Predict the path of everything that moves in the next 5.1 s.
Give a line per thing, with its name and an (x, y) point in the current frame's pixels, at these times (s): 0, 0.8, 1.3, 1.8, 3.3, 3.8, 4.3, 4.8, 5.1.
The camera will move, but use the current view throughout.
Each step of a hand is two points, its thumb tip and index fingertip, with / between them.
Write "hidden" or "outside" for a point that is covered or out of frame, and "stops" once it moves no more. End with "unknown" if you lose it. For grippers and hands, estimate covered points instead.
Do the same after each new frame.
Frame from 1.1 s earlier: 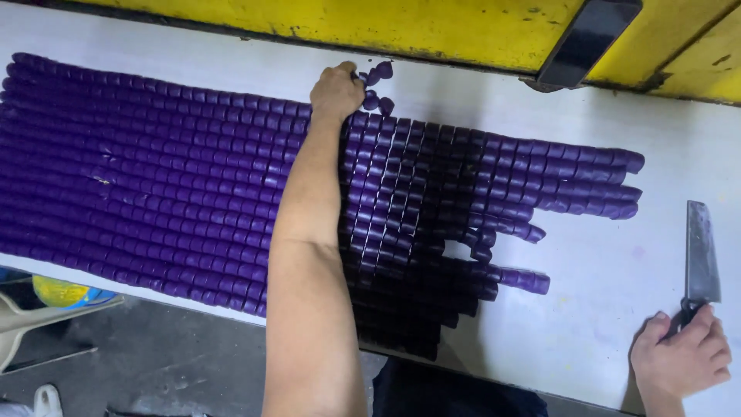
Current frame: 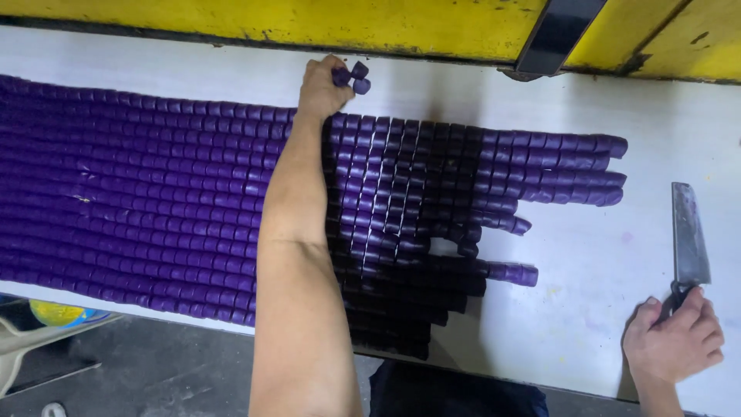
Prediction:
kitchen knife with black handle: (688, 250) (682, 258) outside hidden hidden hidden hidden hidden hidden
handful of purple dough scraps: (348, 78) (407, 118) (477, 379) outside outside outside outside outside outside
left hand: (351, 94)/(347, 70) (419, 111)/(409, 100) (490, 377)/(483, 360) (445, 413)/outside outside outside outside outside outside
right hand: (654, 302)/(700, 291) (670, 310)/(697, 292) (716, 229)/outside outside outside outside outside outside outside

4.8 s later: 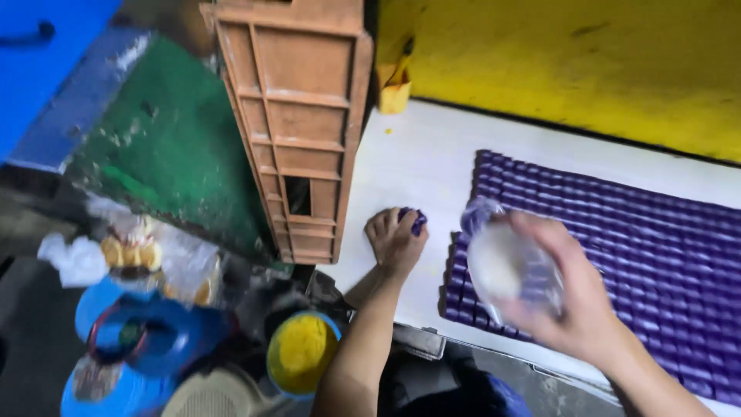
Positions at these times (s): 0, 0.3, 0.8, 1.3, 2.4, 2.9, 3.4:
handful of purple dough scraps: (409, 221) (413, 233) (409, 245) (406, 245) (406, 253) stops
clear stemmed glass: (509, 264) (577, 414) outside (683, 393) hidden (396, 136) (384, 133)
left hand: (420, 225)/(415, 217) (422, 227)/(416, 224) (416, 249)/(412, 239) (415, 249)/(411, 241) (416, 254)/(409, 246) (419, 250)/(409, 241) (417, 256)/(406, 247)
right hand: (494, 301)/(519, 219) outside outside outside unknown

